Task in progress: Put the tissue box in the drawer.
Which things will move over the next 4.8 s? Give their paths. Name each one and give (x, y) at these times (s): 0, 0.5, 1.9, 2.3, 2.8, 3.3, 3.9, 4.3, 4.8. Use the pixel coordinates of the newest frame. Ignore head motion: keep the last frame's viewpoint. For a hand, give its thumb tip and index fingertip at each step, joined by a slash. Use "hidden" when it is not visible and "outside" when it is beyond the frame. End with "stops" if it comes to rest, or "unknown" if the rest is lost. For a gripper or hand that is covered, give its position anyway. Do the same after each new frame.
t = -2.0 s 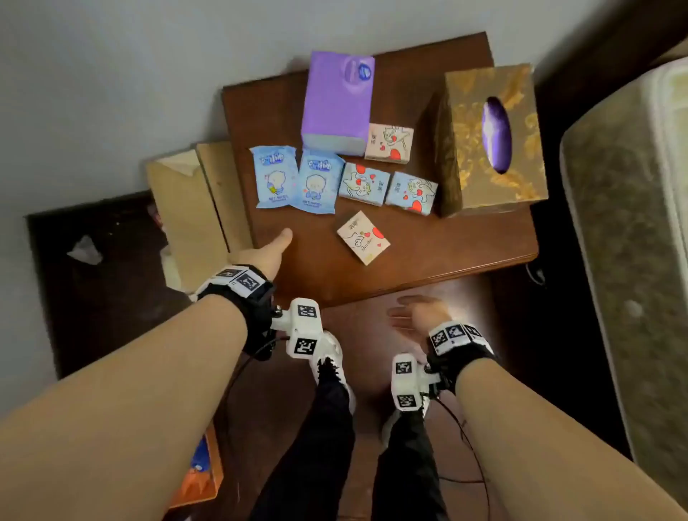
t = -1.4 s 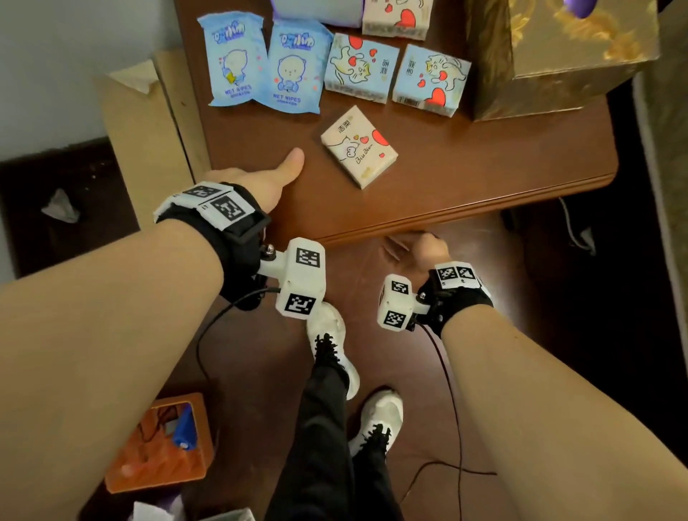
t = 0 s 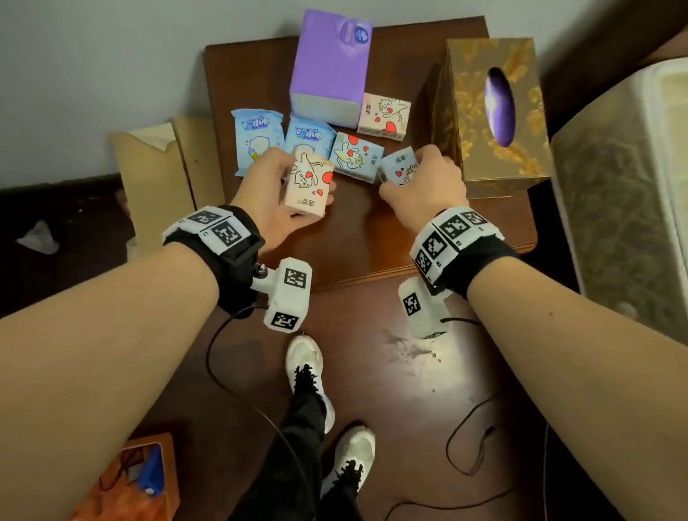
beige pocket tissue pack: (308, 184) (325, 226) (312, 239) (347, 328) hidden hidden hidden hidden hidden
blue pocket tissue pack: (399, 167) (329, 204) (304, 221) (346, 360) (333, 362) (324, 322) (316, 331) (317, 343) (319, 340)
wooden nightstand drawer: hidden hidden (389, 309) (387, 323) stops
left hand: (296, 159)/(323, 167) (341, 192)/(336, 188) (313, 211)/(309, 213) (362, 351)/(351, 329) (337, 334)/(331, 345) (292, 372)/(294, 376) (305, 376)/(305, 380) (305, 376)/(305, 378) (237, 310)/(245, 311)
right hand: (384, 186)/(414, 160) (365, 218)/(377, 227) (388, 383)/(389, 377) (384, 359)/(380, 342) (338, 359)/(341, 359) (324, 328)/(330, 294) (317, 347)/(320, 306) (315, 330)/(325, 331) (347, 312)/(351, 322)

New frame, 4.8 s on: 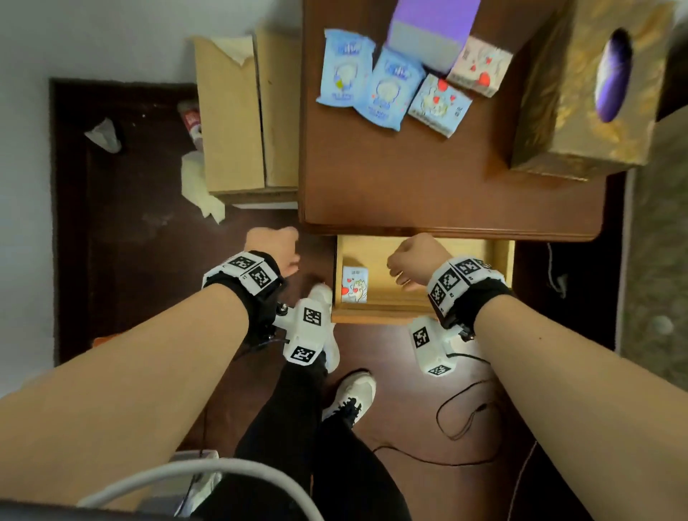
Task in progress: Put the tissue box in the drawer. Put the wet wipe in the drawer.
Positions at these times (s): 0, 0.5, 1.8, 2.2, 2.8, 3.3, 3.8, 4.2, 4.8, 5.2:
blue pocket tissue pack: (440, 105) (440, 105) (433, 107) (473, 71) (485, 58) (513, 5) outside (497, 76) (500, 288) (477, 265)
pink pocket tissue pack: (480, 66) (480, 66) (480, 66) (463, 59) (463, 78) (474, 21) (479, 15) (461, 85) (473, 285) (457, 263)
purple soft tissue pack: (432, 29) (432, 29) (432, 29) (432, 29) (432, 29) (437, 15) outside (410, 77) (427, 281) (425, 265)
blue wet wipes packet: (345, 69) (346, 78) (352, 109) (351, 117) (341, 93) (370, 10) (395, 38) (355, 132) (332, 309) (333, 313)
blue wet wipes packet: (390, 88) (390, 88) (372, 113) (373, 129) (365, 113) (386, 38) (404, 77) (367, 178) (357, 345) (351, 339)
left hand: (293, 237)/(300, 239) (342, 60)/(315, 70) (345, 71)/(351, 83) (342, 87)/(338, 84) (356, 25)/(367, 58) outside outside/(429, 1) (394, 98)/(386, 104) (368, 296)/(350, 302) (354, 303)/(338, 308)
right hand: (393, 261)/(394, 271) (400, 129)/(403, 140) (428, 116)/(449, 82) (461, 91)/(495, 50) (452, 60)/(496, 64) outside/(474, 11) outside/(491, 14) (438, 94)/(482, 79) (461, 321)/(467, 294) (435, 283)/(449, 282)

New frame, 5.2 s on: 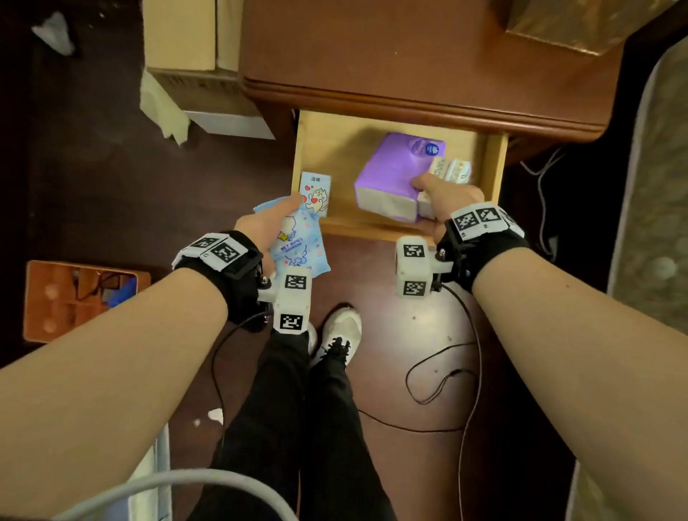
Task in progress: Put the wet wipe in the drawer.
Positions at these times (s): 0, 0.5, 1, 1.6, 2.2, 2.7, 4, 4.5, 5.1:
blue pocket tissue pack: (458, 172) (432, 146) (395, 135) (387, 131) (399, 165) (404, 187) (366, 178) (354, 189) (383, 179)
pink pocket tissue pack: (435, 175) (411, 145) (376, 140) (369, 143) (380, 187) (359, 211) (359, 211) (358, 217) (360, 201)
purple soft tissue pack: (398, 175) (369, 145) (335, 142) (331, 140) (337, 139) stops
blue wet wipes packet: (287, 228) (288, 227) (289, 230) (291, 232) (284, 207) (302, 170) (277, 203) stops
blue wet wipes packet: (304, 256) (301, 253) (299, 258) (302, 264) (299, 242) (319, 206) (291, 236) stops
left hand: (304, 197)/(293, 220) (310, 196)/(298, 217) (309, 192)/(296, 221) (307, 200)/(294, 221) (302, 172)/(291, 192) (324, 135)/(318, 158) (288, 173)/(290, 192) stops
right hand: (403, 178)/(423, 190) (377, 140)/(398, 159) (359, 139)/(388, 149) (348, 149)/(372, 141) (362, 175)/(385, 165) (383, 184)/(398, 181) (364, 188)/(374, 184) (338, 203)/(361, 197) (359, 181)/(396, 181)

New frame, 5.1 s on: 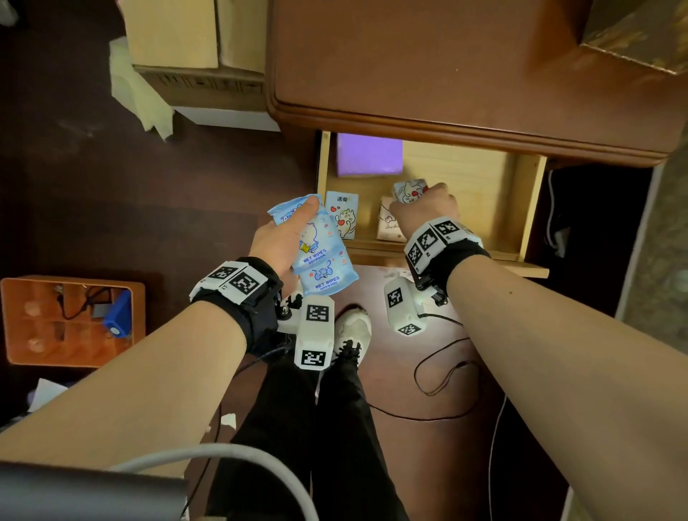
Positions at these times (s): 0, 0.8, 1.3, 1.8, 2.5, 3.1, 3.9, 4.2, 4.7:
blue pocket tissue pack: (410, 191) (372, 218) (372, 217) stops
purple soft tissue pack: (370, 155) (370, 155) (370, 155) (370, 155) (387, 155) (376, 162) stops
blue wet wipes packet: (306, 235) (309, 235) (313, 210) (393, 224) (462, 198) (420, 198) (407, 171) (418, 175) (418, 175)
blue wet wipes packet: (326, 271) (328, 273) (337, 249) hidden hidden hidden hidden hidden hidden
left hand: (319, 202)/(319, 220) (322, 205)/(318, 219) (317, 187)/(316, 189) (399, 202)/(383, 185) (407, 179)/(400, 130) (387, 184)/(396, 152) (364, 183)/(387, 127) (385, 176)/(383, 136) outside/(553, 35)
right hand: (390, 201)/(428, 198) (379, 217)/(387, 226) (387, 212)/(381, 222) (403, 231)/(396, 238) (456, 198)/(462, 207) (420, 201)/(434, 198) (408, 171)/(428, 161) (445, 167)/(449, 168) outside

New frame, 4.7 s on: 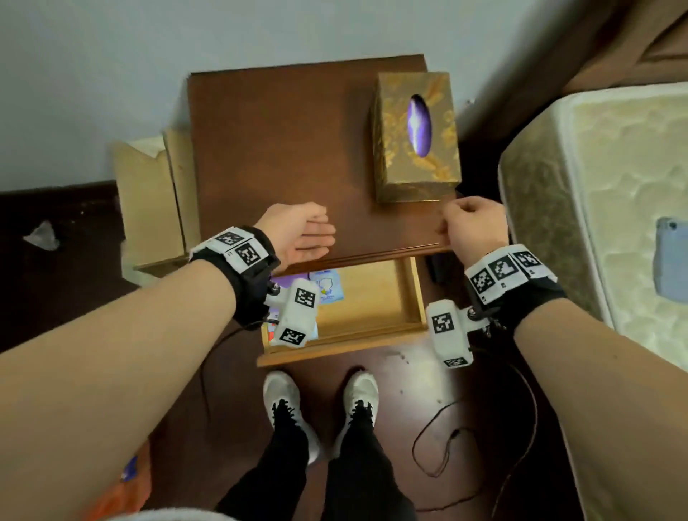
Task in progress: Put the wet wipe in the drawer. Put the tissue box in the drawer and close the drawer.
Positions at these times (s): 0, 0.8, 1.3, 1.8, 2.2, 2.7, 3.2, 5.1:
gold patterned tissue box: (416, 134) (423, 133) (438, 208) (405, 365) (394, 297) (396, 292) (394, 290) (391, 283)
wooden nightstand drawer: (344, 309) (344, 309) (344, 309) (344, 309) (344, 309) (344, 309) (344, 309) (343, 294)
left hand: (325, 211)/(328, 222) (424, 150)/(391, 167) (417, 241)/(406, 241) (398, 352)/(385, 364) (383, 288)/(376, 303) (378, 311)/(380, 307) (387, 297)/(365, 295) (311, 353)/(314, 344)
right hand: (442, 210)/(433, 219) (436, 168)/(442, 177) (456, 254)/(452, 254) (434, 348)/(424, 361) (411, 288)/(410, 301) (416, 299)/(412, 301) (410, 320)/(415, 285) (415, 325)/(403, 330)

